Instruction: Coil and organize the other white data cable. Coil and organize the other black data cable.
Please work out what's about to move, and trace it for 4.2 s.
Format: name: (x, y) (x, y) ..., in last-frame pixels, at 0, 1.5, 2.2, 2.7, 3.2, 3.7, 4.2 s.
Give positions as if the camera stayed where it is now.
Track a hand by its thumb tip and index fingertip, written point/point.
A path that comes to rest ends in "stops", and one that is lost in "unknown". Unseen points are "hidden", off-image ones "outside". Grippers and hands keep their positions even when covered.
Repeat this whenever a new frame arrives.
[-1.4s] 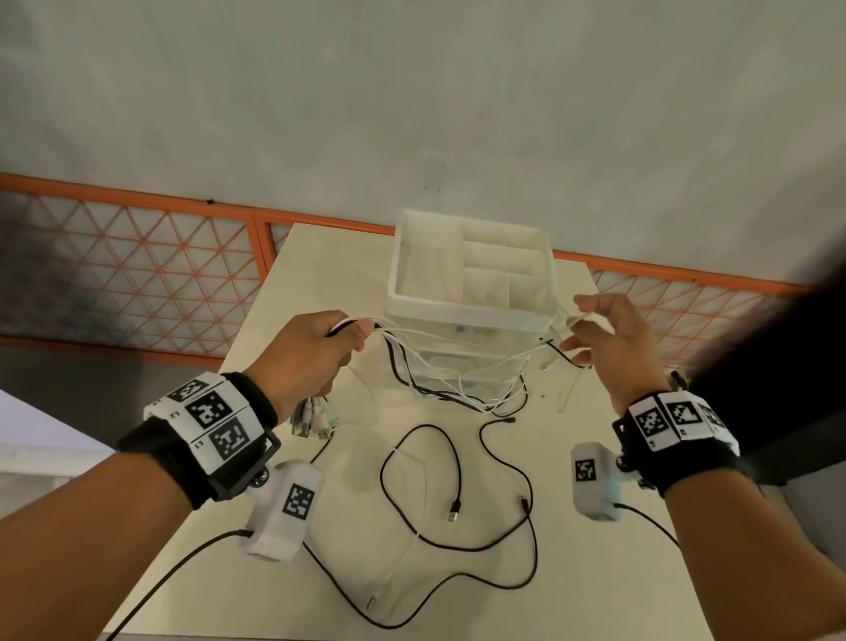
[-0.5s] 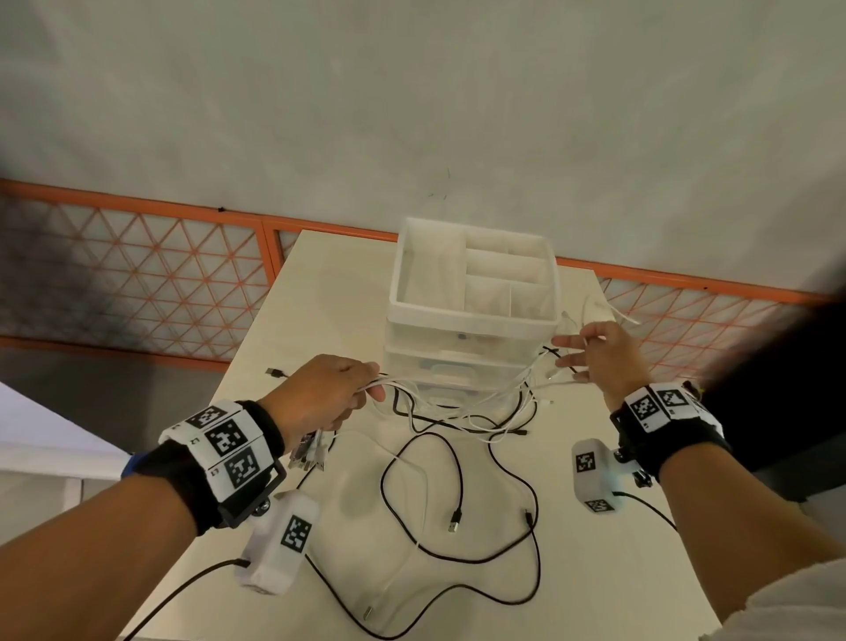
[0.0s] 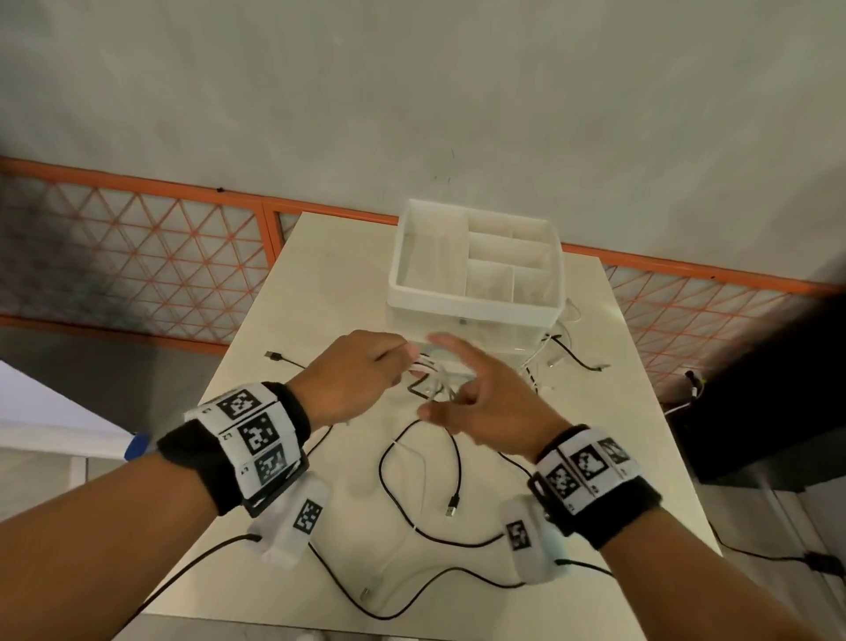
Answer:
bundle of black and white cables: (436, 377) (419, 406) (437, 396) (448, 395) (445, 394) (451, 398) (440, 408)
white data cable: (422, 500) (401, 428) (448, 330) (472, 295) (476, 299) hidden hidden
black data cable: (436, 575) (436, 575) (436, 575) (436, 575) (436, 575) (436, 575) (373, 617)
left hand: (416, 344)/(396, 381) (366, 390)/(366, 407) (375, 321)/(346, 343) (362, 327)/(330, 350) (359, 338)/(328, 354) (376, 348)/(364, 366) (366, 359)/(348, 373)
right hand: (422, 408)/(426, 353) (402, 438)/(394, 439) (524, 332)/(524, 366) (586, 283)/(570, 310) (610, 286)/(602, 282) (497, 462)/(514, 436) (486, 455)/(479, 465)

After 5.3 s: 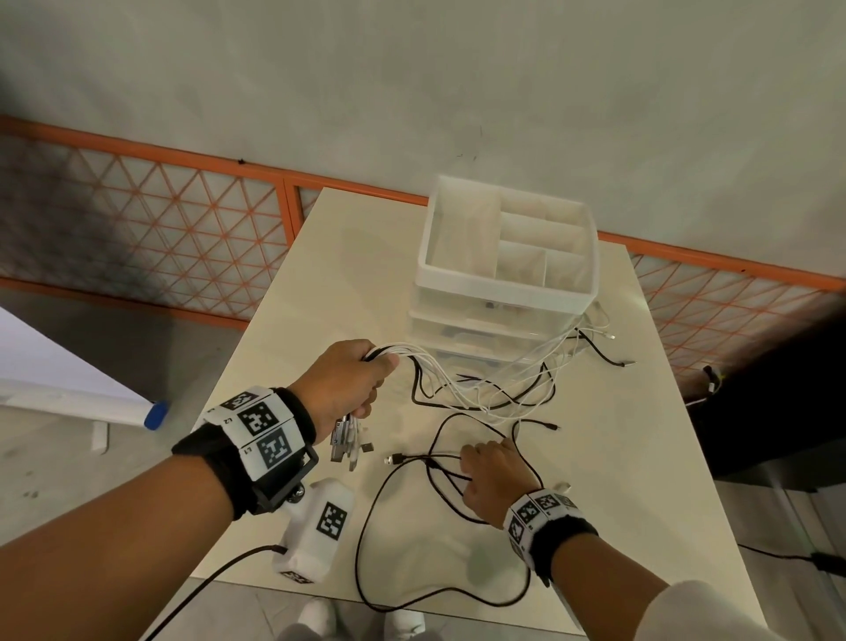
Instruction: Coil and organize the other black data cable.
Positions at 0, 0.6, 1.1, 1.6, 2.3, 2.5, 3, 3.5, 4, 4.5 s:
bundle of black and white cables: (463, 394) (446, 348) (412, 331) (401, 337) (448, 367) (459, 377) (475, 373) (447, 313) (456, 313) (458, 320)
black data cable: (443, 494) (421, 500) (430, 501) (432, 506) (490, 287) (508, 326) hidden hidden hidden hidden
black data cable: (410, 600) (377, 609) (407, 571) (405, 594) (502, 279) (525, 321) hidden hidden hidden hidden
left hand: (394, 358)/(379, 372) (418, 341)/(420, 357) (409, 329)/(407, 348) (412, 331)/(408, 351) (359, 261)/(349, 292) (380, 269)/(365, 298) (375, 276)/(352, 307) (421, 349)/(423, 336) (430, 309)/(431, 296) (433, 272)/(453, 285)
right hand: (469, 479)/(466, 465) (414, 398)/(411, 412) (437, 341)/(417, 342) (440, 341)/(419, 342) (586, 317)/(595, 346) (604, 308)/(607, 336) (565, 417)/(550, 393) (448, 322)/(446, 311) (447, 320)/(434, 299) (450, 314)/(436, 273)

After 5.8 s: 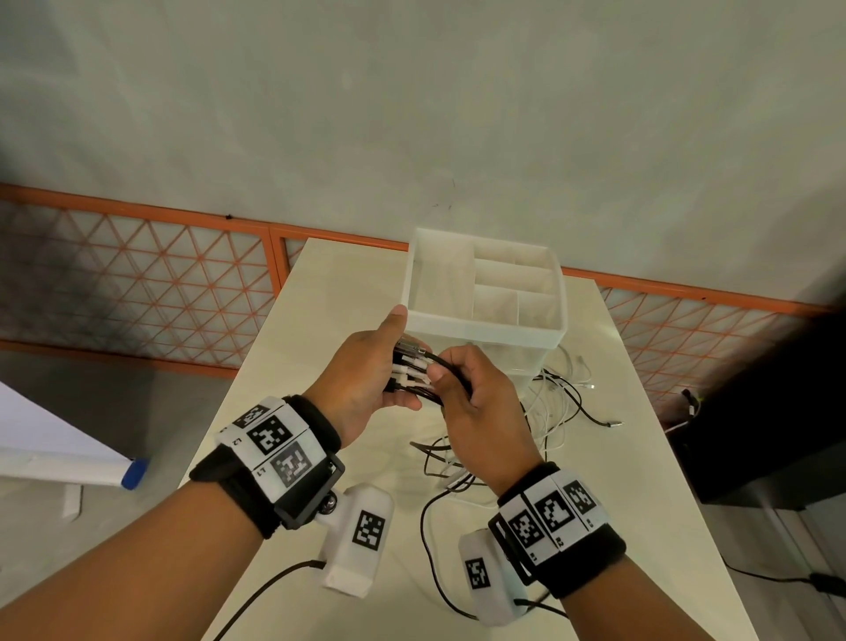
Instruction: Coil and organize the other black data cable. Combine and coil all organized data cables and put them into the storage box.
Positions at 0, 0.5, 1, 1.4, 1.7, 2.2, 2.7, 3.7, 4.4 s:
bundle of black and white cables: (434, 370) (431, 379) (440, 392) (413, 380) (418, 397) (452, 365) (463, 357) (434, 324) (417, 342)
left hand: (404, 305)/(434, 350) (406, 315)/(430, 357) (436, 343)/(438, 369) (377, 353)/(387, 364) (370, 334)/(362, 362) (429, 283)/(420, 331) (443, 315)/(425, 349) (326, 220)/(320, 230) (347, 258)/(329, 270)
right hand: (433, 367)/(430, 373) (414, 371)/(422, 377) (414, 374)/(431, 366) (418, 397)/(421, 412) (409, 410)/(418, 427) (475, 401)/(474, 392) (455, 362)/(478, 363) (535, 429)/(532, 426) (457, 427)/(492, 357)

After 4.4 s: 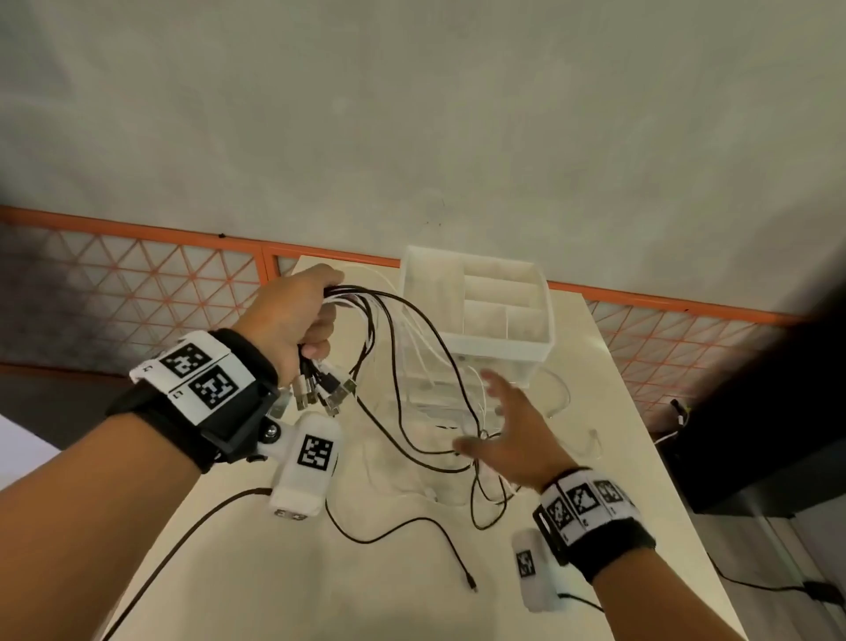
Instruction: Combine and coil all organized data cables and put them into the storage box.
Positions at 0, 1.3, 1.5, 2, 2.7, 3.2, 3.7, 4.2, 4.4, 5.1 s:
bundle of black and white cables: (410, 357) (441, 341) (441, 334) (449, 352) (472, 332) (435, 335) (412, 304) (397, 324) (383, 305) (434, 321)
left hand: (341, 277)/(323, 289) (369, 287)/(360, 336) (399, 289)/(388, 341) (376, 347)/(399, 427) (466, 298)/(428, 350) (427, 292)/(396, 345) (382, 243)/(364, 281) (360, 265)/(350, 307) (337, 221)/(330, 263) (444, 270)/(415, 325)
right hand: (450, 441)/(483, 370) (467, 386)/(494, 364) (451, 361)/(449, 366) (475, 329)/(482, 336) (471, 353)/(493, 341) (518, 337)/(505, 329) (510, 407)/(498, 392) (567, 342)/(552, 336) (535, 443)/(534, 459) (432, 347)/(449, 293)

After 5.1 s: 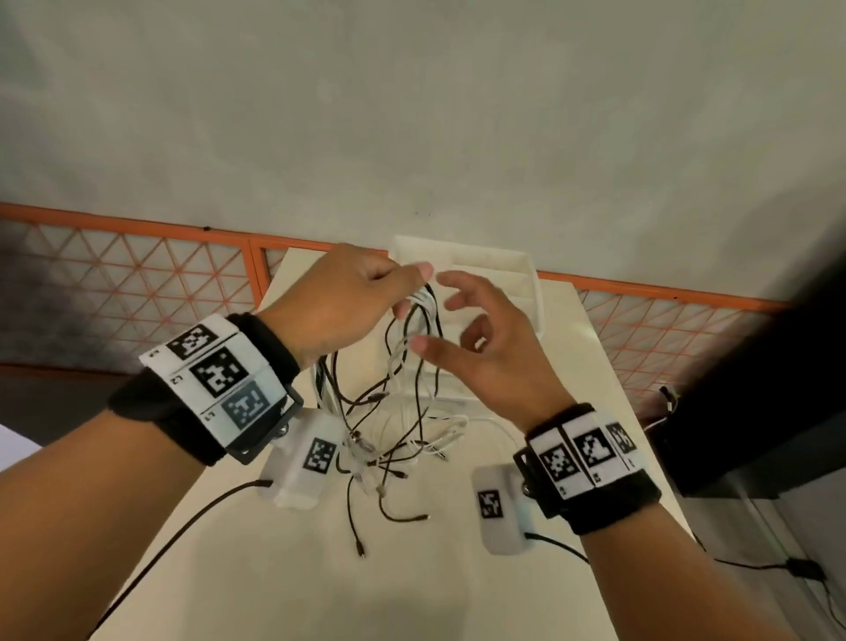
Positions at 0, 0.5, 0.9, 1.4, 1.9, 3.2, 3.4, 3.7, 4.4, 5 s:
bundle of black and white cables: (420, 311) (418, 302) (424, 286) (410, 290) (441, 317) (479, 323) (469, 340) (476, 317) (475, 451) (437, 407)
left hand: (430, 259)/(401, 315) (398, 226)/(368, 287) (394, 201)/(382, 268) (403, 220)/(392, 283) (454, 268)/(409, 321) (450, 291)/(417, 356) (402, 330)/(375, 396) (386, 339)/(375, 399) (400, 398)/(366, 439) (424, 412)/(427, 414)
right hand: (419, 337)/(436, 283) (481, 402)/(472, 410) (525, 440)/(512, 433) (492, 450)/(513, 404) (422, 333)/(442, 358) (499, 331)/(510, 357) (546, 329)/(546, 348) (558, 257)/(565, 274) (536, 481)/(543, 480) (414, 424)/(404, 402)

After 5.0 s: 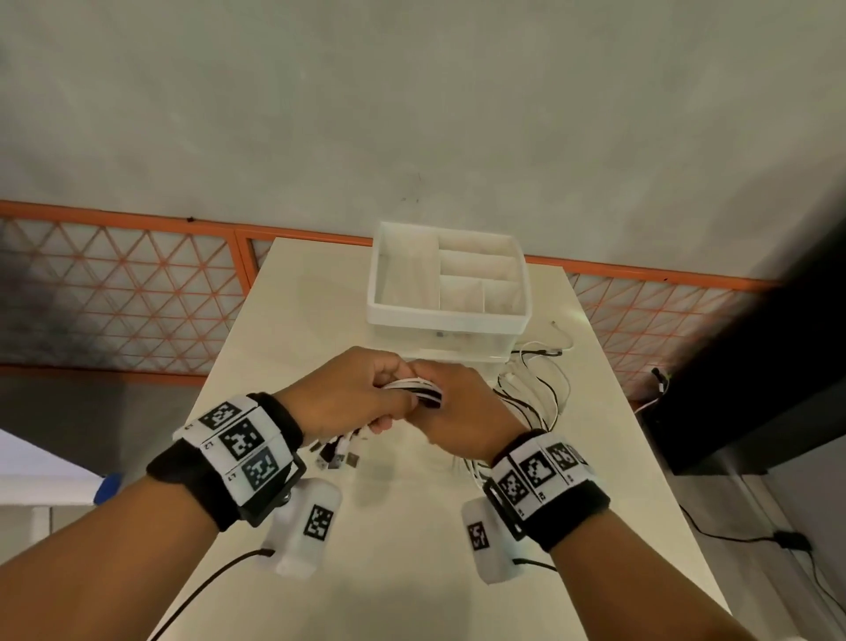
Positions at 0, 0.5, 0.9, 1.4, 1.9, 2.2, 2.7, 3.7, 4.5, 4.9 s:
bundle of black and white cables: (423, 391) (395, 393) (403, 378) (396, 368) (394, 376) (404, 380) (406, 381) (402, 383) (405, 387) (402, 401)
left hand: (410, 397)/(413, 399) (404, 412)/(399, 398) (359, 315)/(394, 376) (363, 301)/(410, 346) (403, 304)/(423, 381) (384, 334)/(397, 366) (380, 348)/(398, 361) (383, 345)/(395, 372) (375, 347)/(386, 362) (391, 289)/(393, 308)
right hand: (400, 410)/(390, 388) (395, 394)/(386, 394) (423, 375)/(404, 371) (411, 374)/(389, 346) (402, 365)/(378, 336) (385, 393)/(378, 337) (394, 390)/(390, 374) (391, 388)/(393, 390) (382, 385)/(393, 339) (388, 412)/(413, 431)

